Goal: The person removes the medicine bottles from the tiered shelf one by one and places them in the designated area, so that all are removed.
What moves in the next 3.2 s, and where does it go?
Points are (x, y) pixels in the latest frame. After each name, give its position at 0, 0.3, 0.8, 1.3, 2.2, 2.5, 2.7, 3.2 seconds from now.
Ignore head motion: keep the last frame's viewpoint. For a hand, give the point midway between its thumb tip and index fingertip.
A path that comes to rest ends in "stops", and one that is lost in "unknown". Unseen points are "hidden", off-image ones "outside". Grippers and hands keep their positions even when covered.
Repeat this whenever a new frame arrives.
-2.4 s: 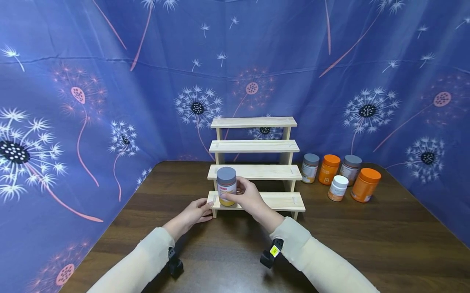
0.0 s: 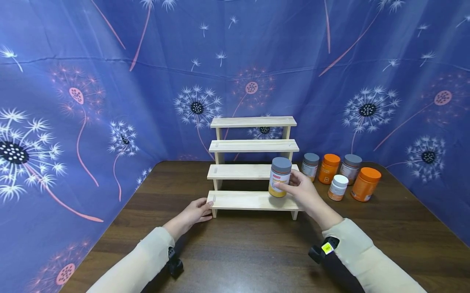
gray-capped medicine bottle with white and yellow label: (280, 177) (285, 176) (294, 176) (302, 176) (315, 177) (314, 180) (313, 180) (311, 182)
right hand: (284, 177) (290, 175) (299, 174) (307, 174) (321, 175) (320, 179) stops

